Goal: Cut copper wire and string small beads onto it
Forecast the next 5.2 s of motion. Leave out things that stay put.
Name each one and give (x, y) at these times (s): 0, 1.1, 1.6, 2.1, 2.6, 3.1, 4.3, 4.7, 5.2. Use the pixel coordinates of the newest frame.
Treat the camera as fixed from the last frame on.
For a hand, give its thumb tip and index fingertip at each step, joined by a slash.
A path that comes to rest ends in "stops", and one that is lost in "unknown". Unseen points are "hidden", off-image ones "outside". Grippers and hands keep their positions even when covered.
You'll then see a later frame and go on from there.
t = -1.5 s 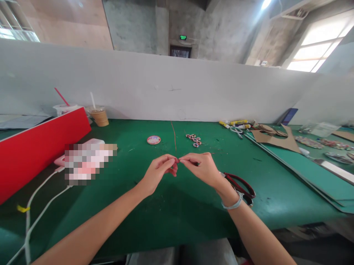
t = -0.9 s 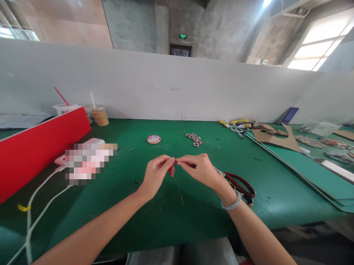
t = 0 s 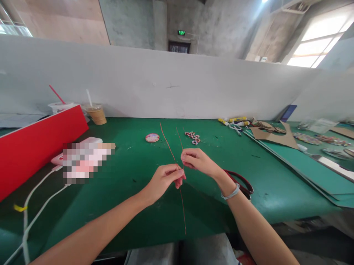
bunch of thin copper wire strands: (180, 169) (172, 163) (177, 164) (174, 162) (175, 162) (173, 161) stops
left hand: (183, 170)/(184, 179) (176, 160)/(178, 171) (180, 165)/(183, 175) (175, 161)/(177, 173) (177, 163)/(180, 172) (174, 159)/(179, 166) (172, 155)/(172, 162) (173, 157)/(174, 164) (175, 158)/(174, 167)
right hand: (182, 157)/(187, 165) (185, 160)/(182, 164) (181, 161)/(178, 165) (180, 165)/(175, 166) (181, 164)/(176, 165) (179, 165)/(178, 160) (179, 159)/(175, 158) (179, 161)/(174, 162) (183, 158)/(175, 156)

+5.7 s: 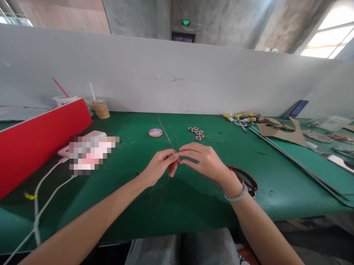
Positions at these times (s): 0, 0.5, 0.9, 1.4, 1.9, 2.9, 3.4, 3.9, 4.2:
left hand: (180, 154)/(178, 163) (180, 156)/(178, 166) (177, 154)/(176, 164) (179, 155)/(180, 161) (182, 160)/(182, 164) (184, 161)/(183, 166) (180, 157)/(181, 161) (179, 159)/(181, 161) (181, 157)/(181, 162)
right hand: (183, 161)/(178, 158) (184, 159)/(180, 162) (180, 158)/(180, 163) (184, 157)/(181, 162) (185, 158)/(184, 164) (185, 158)/(187, 165) stops

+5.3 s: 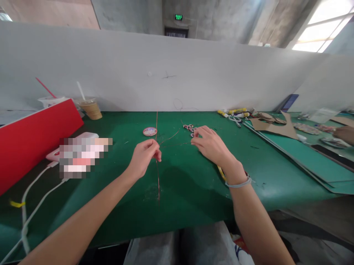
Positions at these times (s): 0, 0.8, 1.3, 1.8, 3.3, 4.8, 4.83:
bunch of thin copper wire strands: (157, 149) (159, 142) (171, 156) stops
left hand: (159, 148)/(157, 152) (161, 143)/(161, 147) (171, 158)/(170, 162) (173, 156)/(170, 165) (177, 162)/(174, 172) (173, 158)/(170, 169) (173, 157)/(170, 168)
right hand: (193, 142)/(194, 146) (184, 145)/(187, 151) (171, 155)/(183, 164) (178, 148)/(190, 158) (174, 155)/(181, 168) (229, 117)/(227, 135) (228, 118)/(226, 136)

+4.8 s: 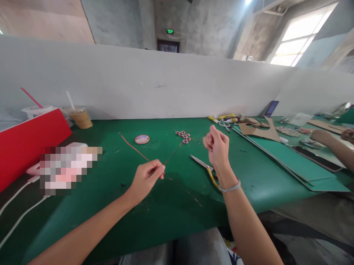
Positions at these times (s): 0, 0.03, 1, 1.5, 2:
bunch of thin copper wire strands: (161, 166) (161, 166) (153, 156) (154, 157) (159, 162)
left hand: (164, 166)/(161, 178) (163, 165)/(161, 177) (155, 156)/(154, 167) (155, 157)/(155, 167) (160, 162)/(161, 171)
right hand: (213, 126)/(213, 142) (213, 126)/(213, 143) (154, 194)/(179, 195) (168, 173)/(177, 182) (167, 150)/(165, 153)

